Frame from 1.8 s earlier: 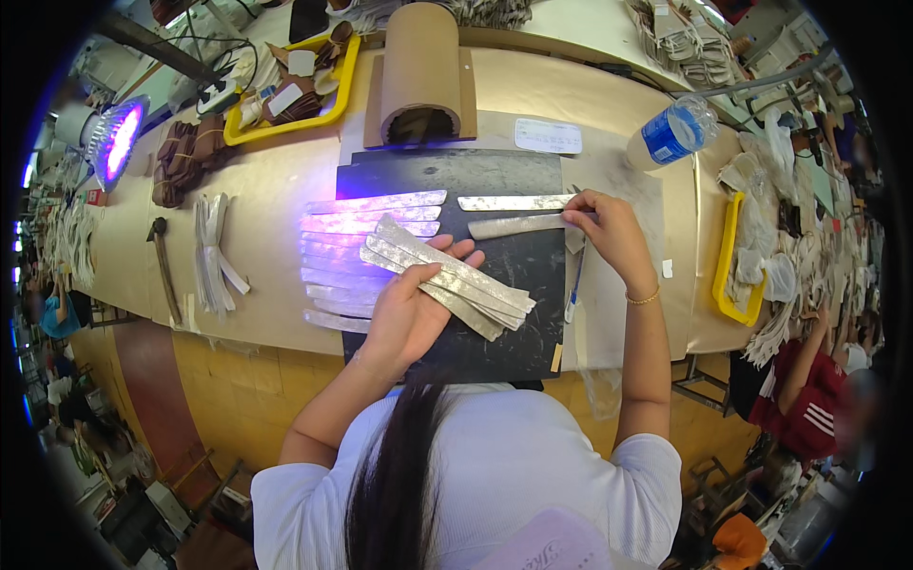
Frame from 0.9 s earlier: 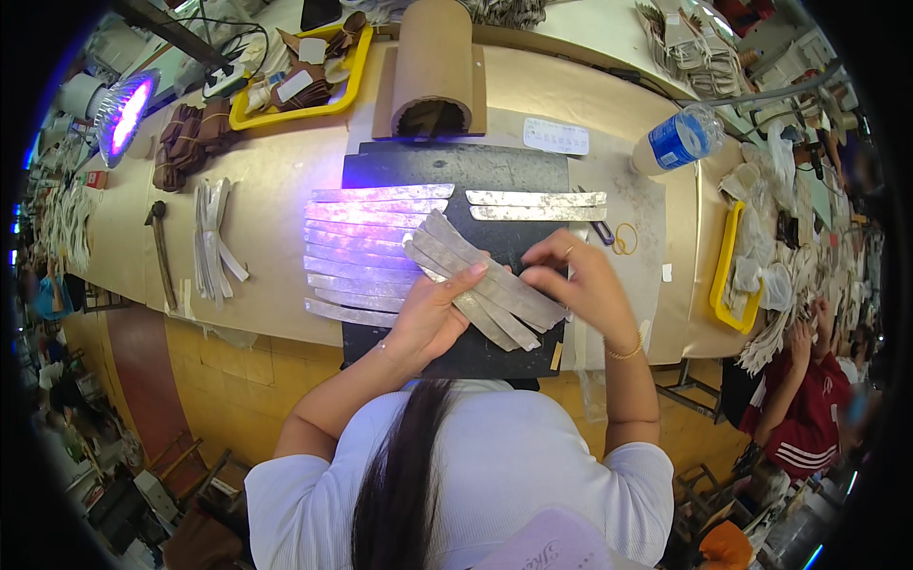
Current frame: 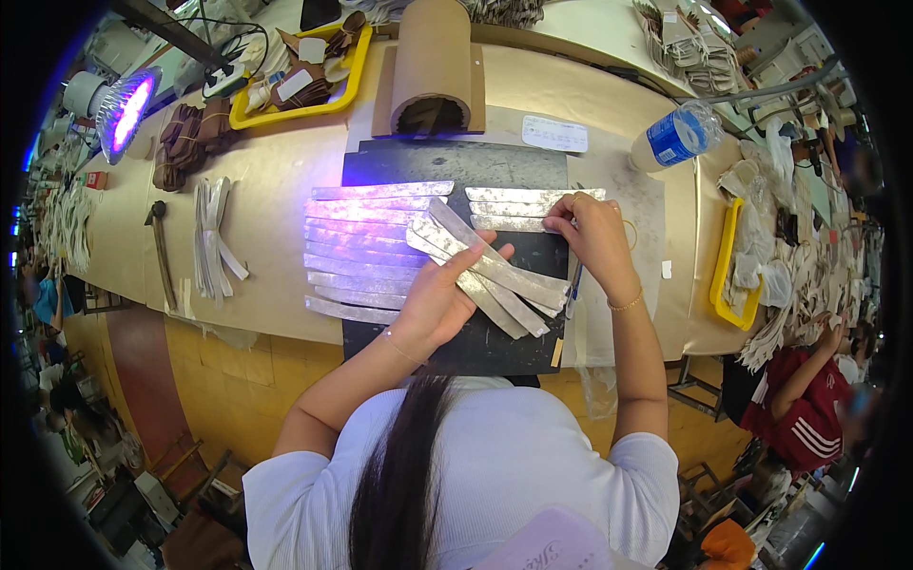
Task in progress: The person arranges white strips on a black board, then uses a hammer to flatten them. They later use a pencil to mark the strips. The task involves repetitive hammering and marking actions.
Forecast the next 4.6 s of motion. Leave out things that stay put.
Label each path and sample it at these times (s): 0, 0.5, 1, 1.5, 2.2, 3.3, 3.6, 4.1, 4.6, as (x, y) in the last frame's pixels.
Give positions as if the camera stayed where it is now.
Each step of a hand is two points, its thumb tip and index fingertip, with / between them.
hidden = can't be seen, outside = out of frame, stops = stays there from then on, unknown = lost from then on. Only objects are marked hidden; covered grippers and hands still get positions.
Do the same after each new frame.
bunch of silvery white strips: (485, 269) (479, 269) (488, 309) (483, 287) (477, 289) (484, 300) stops
silvery white strip: hidden hidden hidden hidden hidden hidden (518, 282) (529, 259) (530, 252)
left hand: (476, 246)/(486, 233) (473, 254)/(485, 234) (488, 288)/(504, 277) (483, 270)/(499, 254) (482, 273)/(491, 248) (499, 284)/(497, 264) (500, 288)/(498, 266) (485, 279)/(489, 271) (482, 271)/(491, 258)
right hand: (550, 220)/(558, 220) (519, 245)/(525, 238) (550, 238)/(552, 238) (528, 237)/(539, 235) (505, 285)/(515, 264) (509, 298)/(511, 282) (519, 288)/(522, 285) (537, 253)/(542, 252) (535, 240)/(547, 233)

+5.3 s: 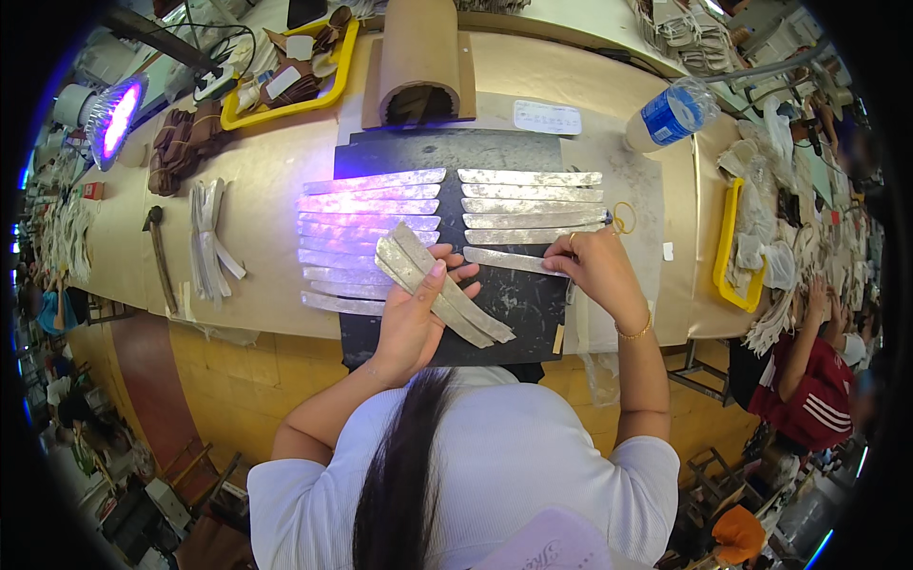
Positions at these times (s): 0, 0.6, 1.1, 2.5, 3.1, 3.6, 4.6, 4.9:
bunch of silvery white strips: (441, 288) (467, 294) (476, 303) (473, 323) (471, 326) (475, 318) hidden hidden
silvery white strip: hidden hidden (490, 296) (534, 268) stops
silvery white strip: hidden hidden hidden (493, 302) (531, 284) stops
silvery white strip: hidden hidden hidden hidden hidden hidden (517, 304) (539, 357)
left hand: (437, 265)/(447, 247) (449, 259)/(478, 254) (465, 265)/(489, 254) (464, 281)/(498, 272) (462, 296)/(494, 304) (458, 284)/(492, 281) (483, 366)/(505, 342) (476, 350)/(496, 332)
right hand: (550, 262)/(554, 255) (549, 245)/(561, 243) (493, 310)/(499, 298) (503, 312)/(504, 303) (545, 273)/(551, 273) (545, 273)/(554, 266) (563, 293)/(569, 287) (575, 357)/(575, 351)

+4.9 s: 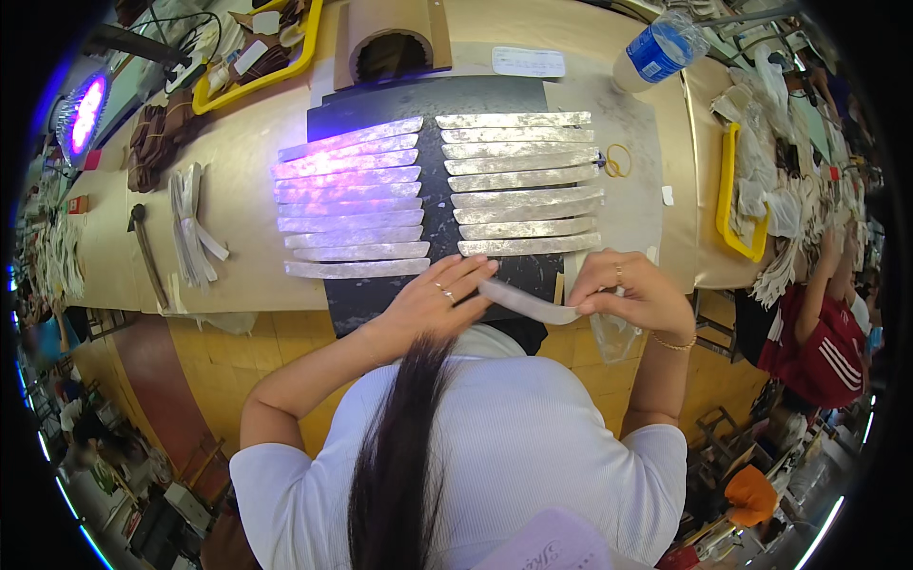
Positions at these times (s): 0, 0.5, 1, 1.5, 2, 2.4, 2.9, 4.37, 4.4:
silvery white strip: (539, 309) (520, 264) (529, 266) stops
hammer with blue-taped wooden handle: hidden hidden hidden hidden hidden hidden hidden (754, 216) (734, 215)
small dark blue punch tool: hidden hidden hidden hidden hidden hidden hidden (608, 273) (563, 278)
left hand: (472, 308)/(491, 286) (250, 568)/outside unknown
right hand: (579, 305)/(578, 299) (554, 265)/(566, 245) (736, 199)/(742, 200) (779, 164)/(780, 166) (778, 169)/(777, 167) (778, 167)/(778, 165) (771, 150)/(777, 149) (778, 326)/(794, 262) (748, 328)/(762, 260)

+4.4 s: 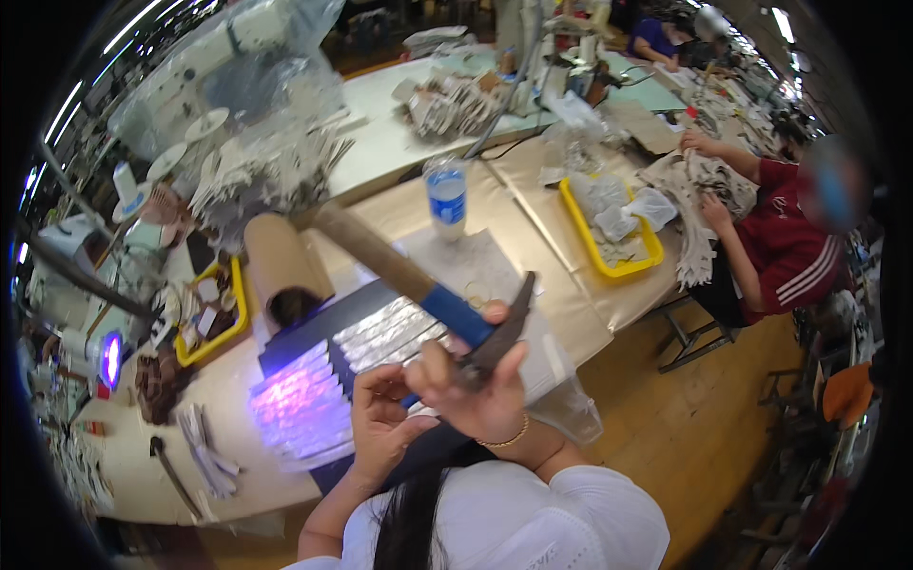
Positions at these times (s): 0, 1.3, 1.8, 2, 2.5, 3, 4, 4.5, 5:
hammer with blue-taped wooden handle: (442, 302) (558, 293) (562, 313) (545, 305) (437, 308) (299, 330) (334, 311) (321, 317) (290, 330)
small dark blue punch tool: (411, 400) (280, 347) (289, 347) (289, 346) (297, 343) (295, 348) stops
left hand: (435, 417)/(399, 370) (281, 342)/(282, 340) (293, 344)/(291, 343) (296, 344)/(294, 342) (308, 346)/(301, 342) (312, 347)/(302, 344) (300, 356)/(297, 358) (307, 357)/(301, 358) (307, 353)/(294, 351)
right hand: (538, 351)/(493, 306) (606, 290)/(574, 258) (581, 269)/(563, 268) (545, 291)/(552, 263) (435, 325)/(431, 298) (314, 337)/(283, 316) (336, 326)/(326, 297) (328, 330)/(314, 304) (305, 349)/(278, 323)

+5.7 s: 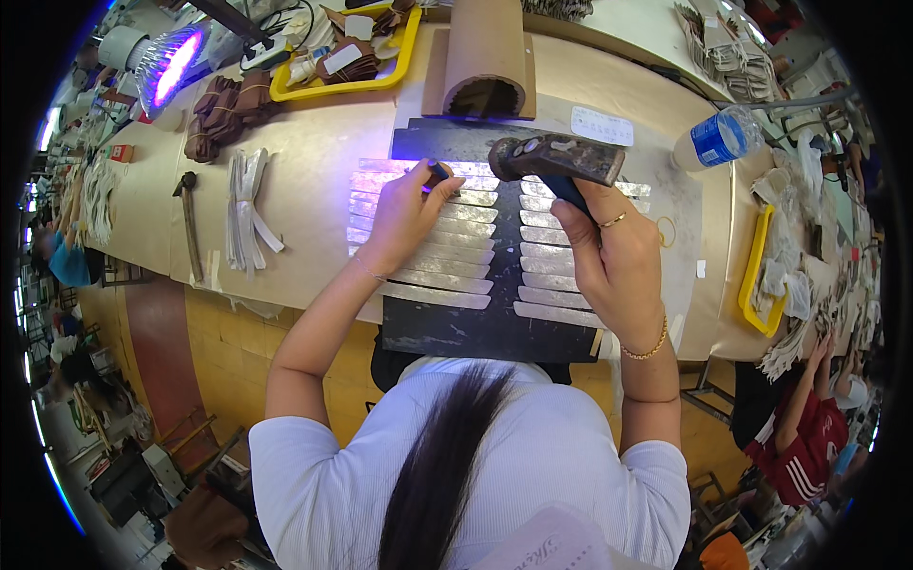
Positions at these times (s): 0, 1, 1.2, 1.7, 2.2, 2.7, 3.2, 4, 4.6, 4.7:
hammer with blue-taped wooden handle: (562, 181) (537, 167) (552, 172) (550, 185) (536, 203) (542, 206) (538, 208) (536, 221) (534, 228) (534, 228)
small dark blue punch tool: (441, 175) (449, 177) (438, 171) (444, 192) (461, 198) (436, 196) (441, 206) (437, 200) (439, 219) (440, 223)
left hand: (459, 183)/(447, 180) (465, 187)/(445, 182) (458, 180)/(444, 178) (462, 201)/(449, 198) (473, 213)/(457, 206) (458, 205)/(445, 202) (461, 218)/(447, 214) (458, 212)/(439, 211) (460, 232)/(447, 225) (460, 233)/(447, 225)
right hand: (558, 204)/(563, 165) (535, 196)/(533, 152) (550, 201)/(553, 160) (545, 212)/(550, 167) (514, 219)/(505, 177) (538, 231)/(541, 198) (530, 236)/(537, 206) (524, 249)/(525, 205) (531, 258)/(531, 212) (531, 258)/(531, 212)

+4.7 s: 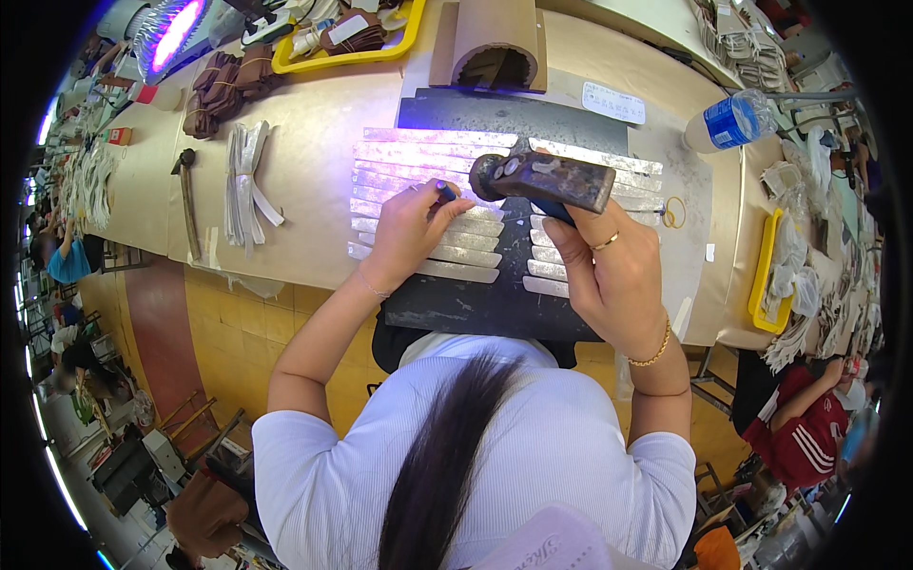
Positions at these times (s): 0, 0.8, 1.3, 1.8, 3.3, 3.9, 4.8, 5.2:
hammer with blue-taped wooden handle: (549, 195) (550, 204) (549, 213) (505, 218) (493, 253) (589, 242) (487, 297) (555, 281)
small dark blue punch tool: (447, 194) (438, 188) (443, 207) hidden hidden (435, 241) (433, 234) (432, 232)
left hand: (467, 205)/(453, 197) (464, 202)/(449, 198) (465, 222)/(454, 213) (473, 233)/(456, 228) (460, 244)/(456, 230) (452, 247)/(448, 244) (465, 263)/(468, 248) (458, 244)/(445, 241)
right hand: (546, 227)/(547, 178) (540, 234)/(543, 192) (540, 240)/(543, 200) (527, 250)/(507, 205) (523, 276)/(494, 232) (573, 259)/(580, 235) (532, 309)/(489, 268) (549, 301)/(549, 281)

